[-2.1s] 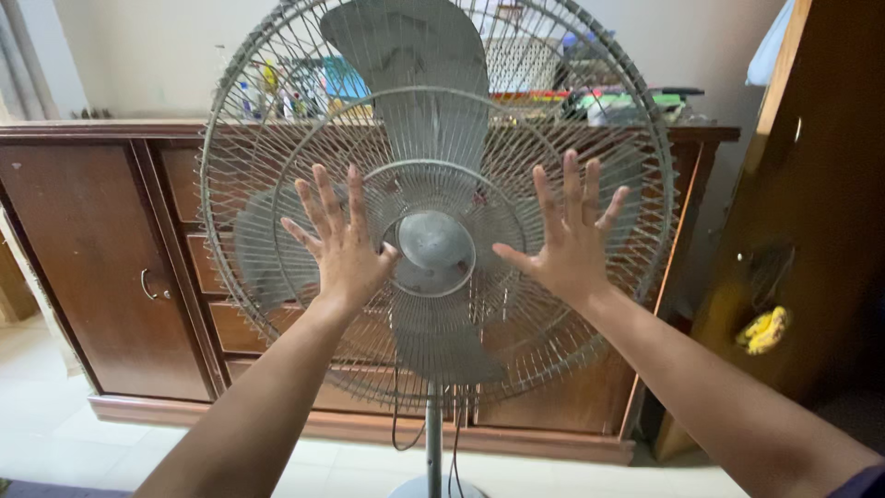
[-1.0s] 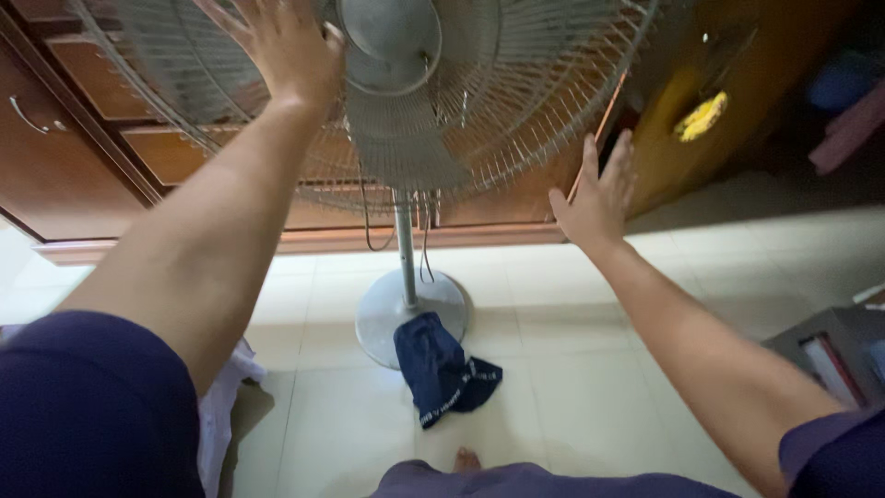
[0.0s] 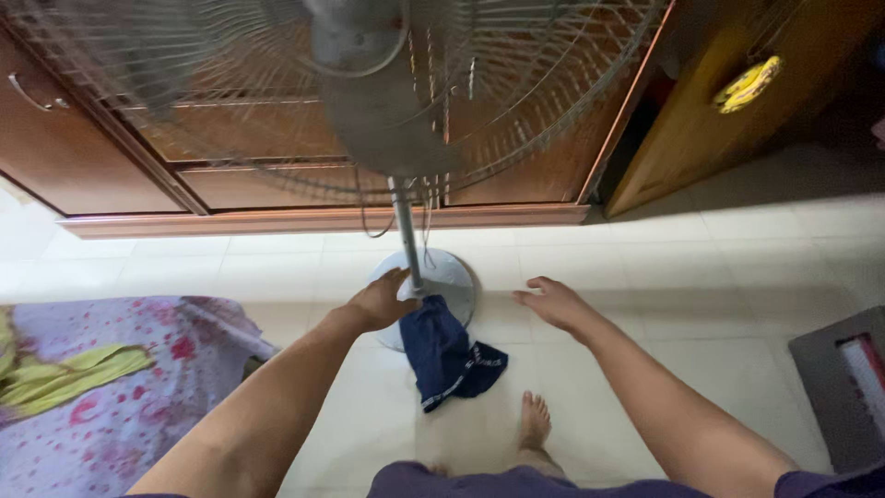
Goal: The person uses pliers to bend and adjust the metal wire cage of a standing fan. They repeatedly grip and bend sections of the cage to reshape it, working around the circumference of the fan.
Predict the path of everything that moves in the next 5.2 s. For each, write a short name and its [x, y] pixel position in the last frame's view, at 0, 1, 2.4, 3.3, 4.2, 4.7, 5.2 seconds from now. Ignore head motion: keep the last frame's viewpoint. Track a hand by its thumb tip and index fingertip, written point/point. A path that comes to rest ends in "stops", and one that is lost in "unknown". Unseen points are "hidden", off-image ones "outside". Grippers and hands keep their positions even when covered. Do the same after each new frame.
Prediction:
grey metal standing fan: [376, 83] [376, 60] outside outside outside [238, 4] [358, 131]
power cord with red tape: [422, 221] [422, 221] [422, 221] [422, 221] [422, 221] [339, 110] [413, 70]
left hand: [417, 305]/[407, 267] [339, 162]/[308, 170] outside outside [200, 2]/outside [98, 7]/outside [115, 30]/outside
right hand: [512, 296]/[529, 285] [598, 22]/[559, 41] [438, 140]/[433, 148] [438, 127]/[437, 134] [435, 177]/[413, 165] [355, 45]/[346, 47] outside

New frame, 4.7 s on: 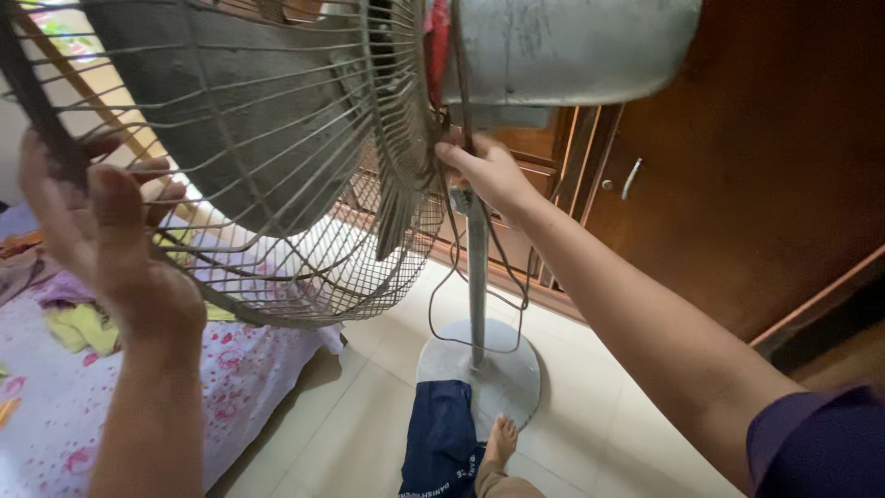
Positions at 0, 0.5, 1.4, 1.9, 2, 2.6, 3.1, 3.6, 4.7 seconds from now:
grey metal standing fan: [332, 118] [412, 234] stops
power cord with red tape: [463, 173] [544, 169] [738, 289] [593, 367] [578, 368] [638, 352] [674, 357] [673, 412] [658, 423]
left hand: [110, 188]/[57, 133] [47, 248]/outside [638, 320]/[625, 309] [547, 337]/[546, 339] [544, 342]/[542, 342] [577, 368]/[571, 354] [601, 392]/[601, 363] [624, 459]/[619, 424] [348, 367]/[357, 360]
right hand: [441, 154]/[445, 146] outside/[525, 4] [669, 275]/[642, 273] [609, 347]/[602, 353] [595, 380]/[596, 381] [726, 361]/[729, 365] [698, 351]/[666, 371] [713, 446]/[705, 443] [642, 233]/[632, 235]

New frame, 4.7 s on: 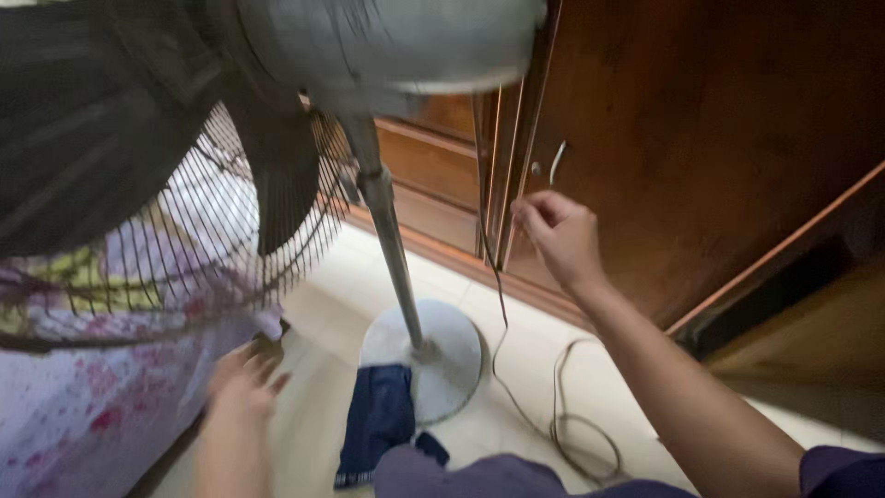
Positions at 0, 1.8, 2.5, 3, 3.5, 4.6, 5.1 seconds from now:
grey metal standing fan: [235, 118] [280, 96] [305, 95] [278, 98] [247, 77] stops
yellow-handled pliers: hidden hidden hidden outside outside [455, 377] [421, 446]
left hand: [250, 342]/[264, 336] [298, 279]/[379, 275] [316, 286]/[381, 272] [301, 312]/[388, 305] [421, 373]/[462, 376] [239, 463]/[422, 436] outside
right hand: [525, 208]/[518, 211] outside unknown

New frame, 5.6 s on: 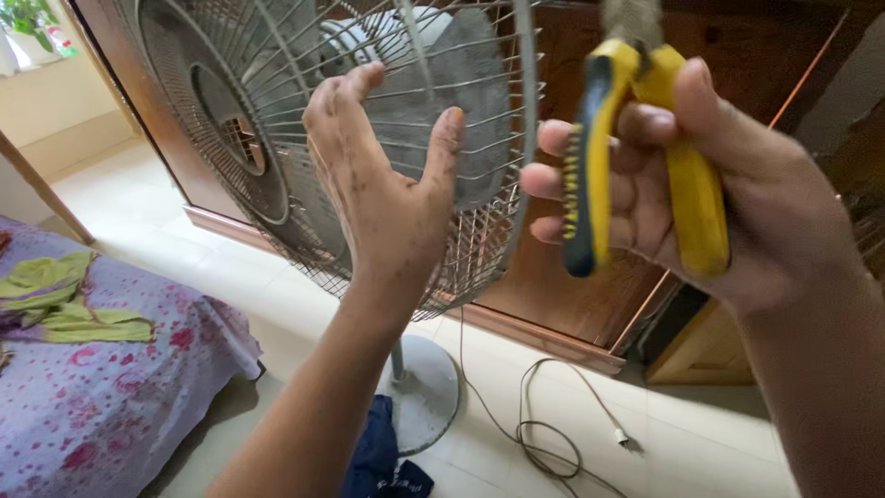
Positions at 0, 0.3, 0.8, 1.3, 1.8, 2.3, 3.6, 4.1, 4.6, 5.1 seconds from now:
grey metal standing fan: [346, 125] [333, 115] [333, 110] [328, 102] [326, 83] [327, 97] [367, 174] stops
yellow-handled pliers: [639, 118] [632, 66] outside outside outside outside [603, 284] [546, 377] [531, 388] [488, 364]
left hand: [450, 117]/[381, 82] [486, 129]/[381, 78] [509, 156]/[386, 76] [497, 154]/[382, 76] [589, 115]/[577, 74] [551, 165]/[518, 163] [531, 280]/[519, 286] [497, 347]/[527, 380] [488, 366]/[527, 416] [451, 354]/[482, 387]
right hand: [703, 63]/[644, 145] [685, 18]/[631, 82] outside/[604, 14] outside outside/[594, 10] outside [623, 325]/[598, 302] [567, 421]/[548, 399] [552, 437]/[535, 410] [505, 403]/[498, 388]

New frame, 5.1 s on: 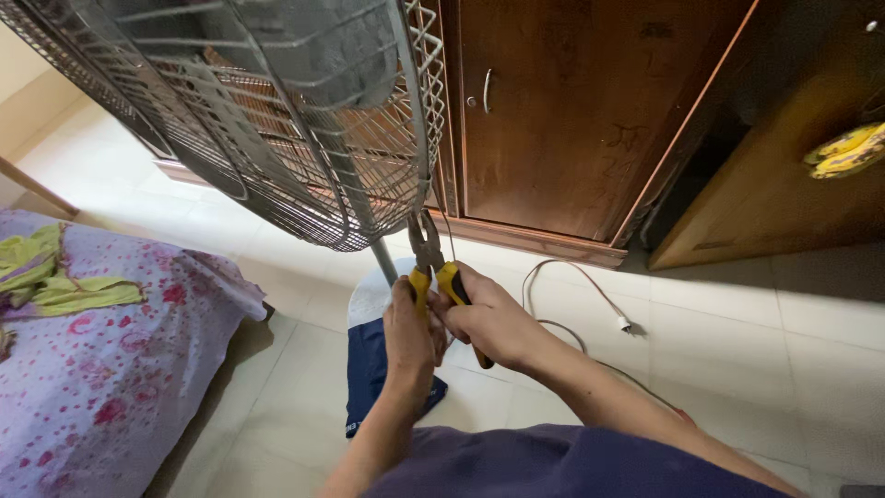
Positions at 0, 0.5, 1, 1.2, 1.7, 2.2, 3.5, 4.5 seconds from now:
grey metal standing fan: [270, 90] [270, 90] [270, 90] [270, 90] [270, 90] [270, 90] [271, 111] [275, 119]
yellow-handled pliers: [434, 281] [422, 264] [435, 256] [441, 251] [447, 247] [451, 245] [445, 238] [466, 240]
left hand: [397, 277]/[435, 304] [382, 262]/[420, 286] [391, 247]/[428, 266] [398, 243]/[430, 262] [405, 238]/[429, 236] [407, 232]/[421, 237] [305, 220]/[371, 180] [303, 223]/[372, 192]
right hand: [451, 317]/[444, 303] [436, 302]/[431, 287] [445, 293]/[437, 277] [448, 289]/[438, 271] [438, 277]/[432, 270] [455, 281]/[419, 256] [451, 269]/[422, 269] [477, 268]/[451, 276]

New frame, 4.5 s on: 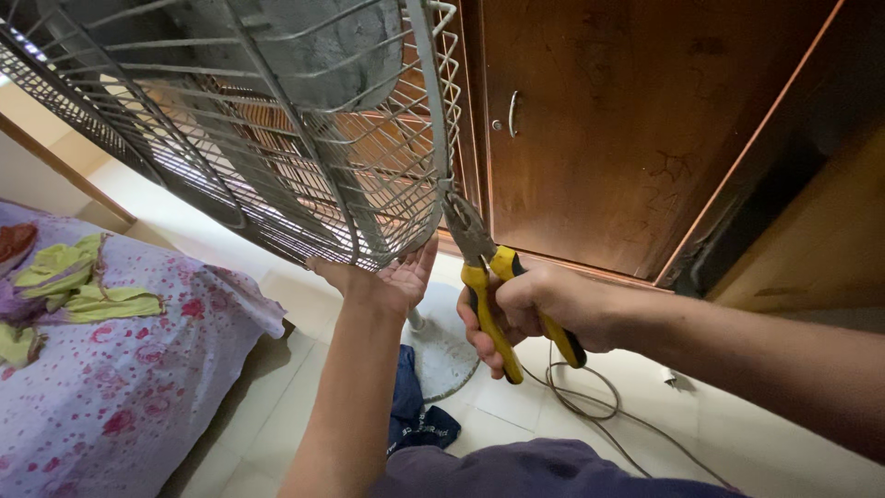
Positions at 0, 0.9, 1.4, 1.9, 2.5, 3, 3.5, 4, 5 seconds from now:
grey metal standing fan: [263, 111] [246, 108] [246, 108] [246, 108] [246, 108] [246, 108] [303, 109] [293, 96] [300, 110]
yellow-handled pliers: [495, 277] [463, 336] [440, 326] [450, 309] [452, 312] [473, 317] [461, 316] [462, 306] [485, 301]
left hand: [303, 240]/[390, 208] [379, 297]/[446, 313] [403, 282]/[423, 353] [411, 257]/[428, 336] [411, 264]/[435, 309] [427, 275]/[448, 312] [362, 274]/[446, 265] [351, 261]/[412, 219] [353, 238]/[409, 213]
right hand: [509, 317]/[473, 324] [455, 356]/[448, 349] [441, 306]/[446, 345] [456, 289]/[445, 324] [450, 309]/[412, 306] [455, 335]/[435, 298] [448, 360]/[420, 346] [462, 372]/[421, 343] [507, 364]/[456, 346]

